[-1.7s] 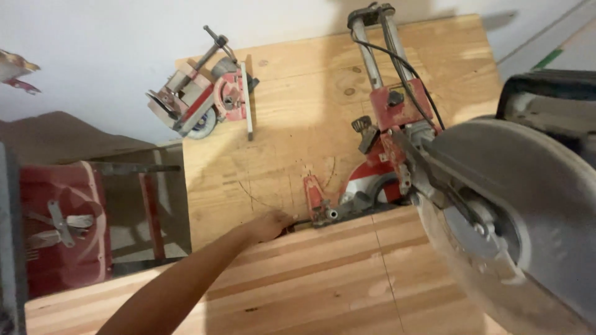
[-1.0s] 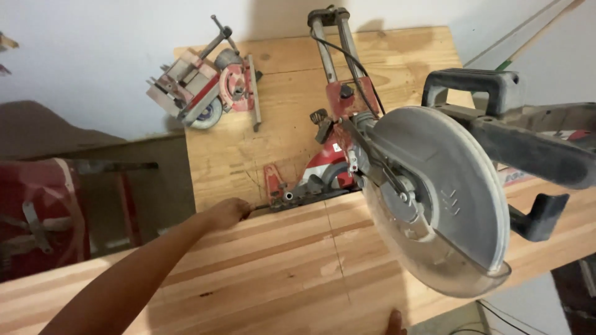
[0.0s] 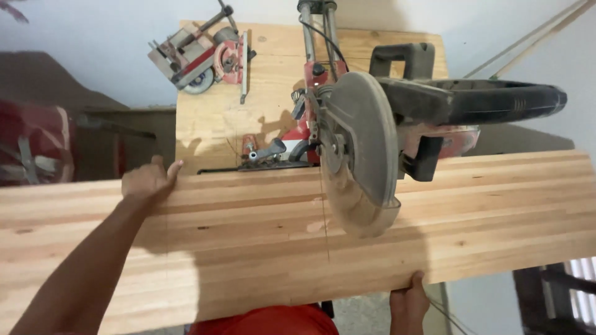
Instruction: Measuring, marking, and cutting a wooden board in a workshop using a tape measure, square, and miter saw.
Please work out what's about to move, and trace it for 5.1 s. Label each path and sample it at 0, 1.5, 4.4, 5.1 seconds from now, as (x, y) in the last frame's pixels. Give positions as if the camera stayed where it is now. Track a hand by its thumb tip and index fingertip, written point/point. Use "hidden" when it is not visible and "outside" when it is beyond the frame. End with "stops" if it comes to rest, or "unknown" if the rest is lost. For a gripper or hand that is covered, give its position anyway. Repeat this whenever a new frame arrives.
long laminated wooden board: (275, 237) (286, 201) (231, 205) (226, 210)
left hand: (180, 160)/(160, 171) (231, 216)/(222, 196) unknown
right hand: (420, 270)/(414, 273) (403, 235)/(399, 229) (334, 250)/(349, 253) (329, 255)/(343, 257)

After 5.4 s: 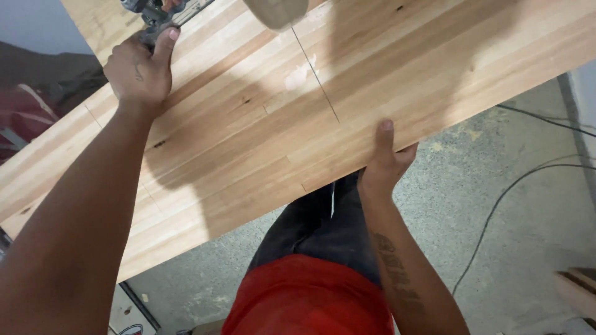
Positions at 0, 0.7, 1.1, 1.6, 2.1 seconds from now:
left hand: (173, 29)/(150, 65) (172, 29)/(150, 64) (172, 32)/(152, 65) (179, 38)/(158, 69) (171, 41)/(155, 68)
right hand: (386, 123)/(410, 113) (388, 127)/(401, 115) (385, 129)/(400, 116) (393, 133)/(411, 120) (402, 136)/(412, 125)

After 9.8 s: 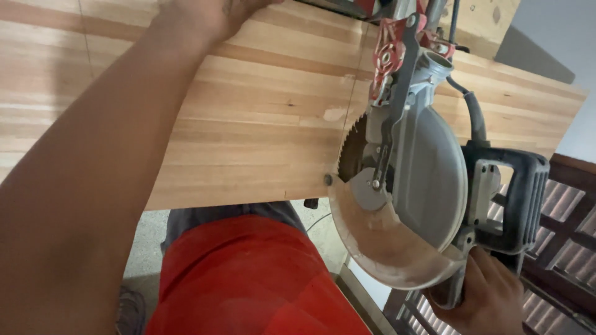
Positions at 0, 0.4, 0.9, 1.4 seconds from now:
red and grey sliding miter saw: (405, 172) (403, 171) (397, 155) (394, 139)
right hand: (431, 273)/(450, 270) (438, 270)/(459, 287) (419, 266)/(439, 251) (420, 256)/(430, 224)

